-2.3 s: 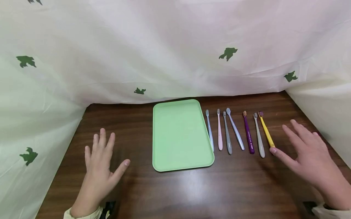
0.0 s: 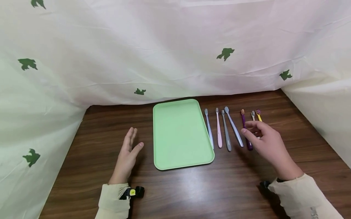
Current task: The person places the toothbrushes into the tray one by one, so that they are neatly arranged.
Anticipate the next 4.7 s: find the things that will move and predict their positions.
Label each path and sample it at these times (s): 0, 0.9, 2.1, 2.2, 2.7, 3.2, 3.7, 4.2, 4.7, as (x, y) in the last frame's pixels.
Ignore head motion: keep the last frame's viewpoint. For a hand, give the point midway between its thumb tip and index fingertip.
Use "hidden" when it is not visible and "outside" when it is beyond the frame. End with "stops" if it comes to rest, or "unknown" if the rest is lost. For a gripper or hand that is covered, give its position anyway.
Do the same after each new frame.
left hand: (138, 135) (154, 140) (157, 146) stops
right hand: (248, 127) (230, 131) (217, 129) (216, 129) (213, 129) stops

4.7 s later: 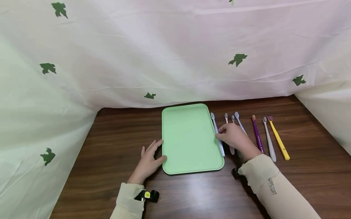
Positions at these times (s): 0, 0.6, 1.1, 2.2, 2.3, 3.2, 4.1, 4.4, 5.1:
light blue toothbrush: (218, 134) (214, 135) (211, 137) (207, 139) (207, 140) (197, 141) (183, 142) (181, 143) (173, 143)
right hand: (221, 135) (217, 135) (214, 137) (210, 140) (209, 140) (200, 142) (185, 144) (182, 145) (175, 145)

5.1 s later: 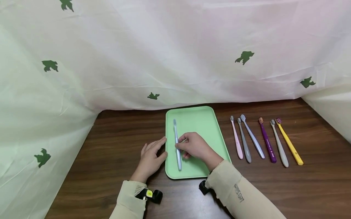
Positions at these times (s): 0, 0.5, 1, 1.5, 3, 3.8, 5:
light blue toothbrush: (177, 145) (174, 144) (172, 143) stops
right hand: (179, 147) (176, 146) (173, 146) (170, 145) (175, 144) (184, 142) (201, 142)

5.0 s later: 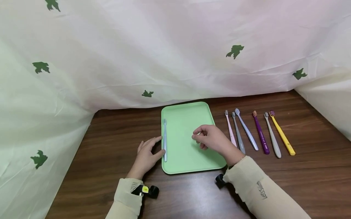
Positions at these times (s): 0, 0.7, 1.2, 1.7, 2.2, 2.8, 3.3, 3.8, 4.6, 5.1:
right hand: (196, 137) (207, 134) (215, 129) (221, 128) (226, 126) (230, 125) (232, 126) (233, 127) (230, 128) (229, 132)

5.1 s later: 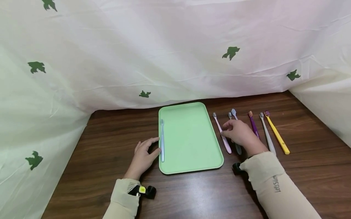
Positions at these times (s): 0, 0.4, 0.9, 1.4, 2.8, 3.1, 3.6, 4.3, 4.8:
pink toothbrush: (222, 133) (221, 134) (220, 134) (220, 135) (216, 131) (214, 131) (212, 131) (203, 133) (194, 134)
right hand: (225, 132) (224, 134) (222, 135) (222, 134) (218, 130) (215, 130) (214, 130) (205, 132) (196, 134)

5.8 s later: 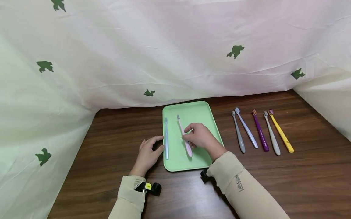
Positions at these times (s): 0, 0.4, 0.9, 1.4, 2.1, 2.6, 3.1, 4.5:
pink toothbrush: (184, 136) (180, 137) (175, 139) (174, 139) stops
right hand: (186, 137) (182, 138) (177, 140) (176, 139) (174, 138) (174, 138) (174, 138) (181, 137)

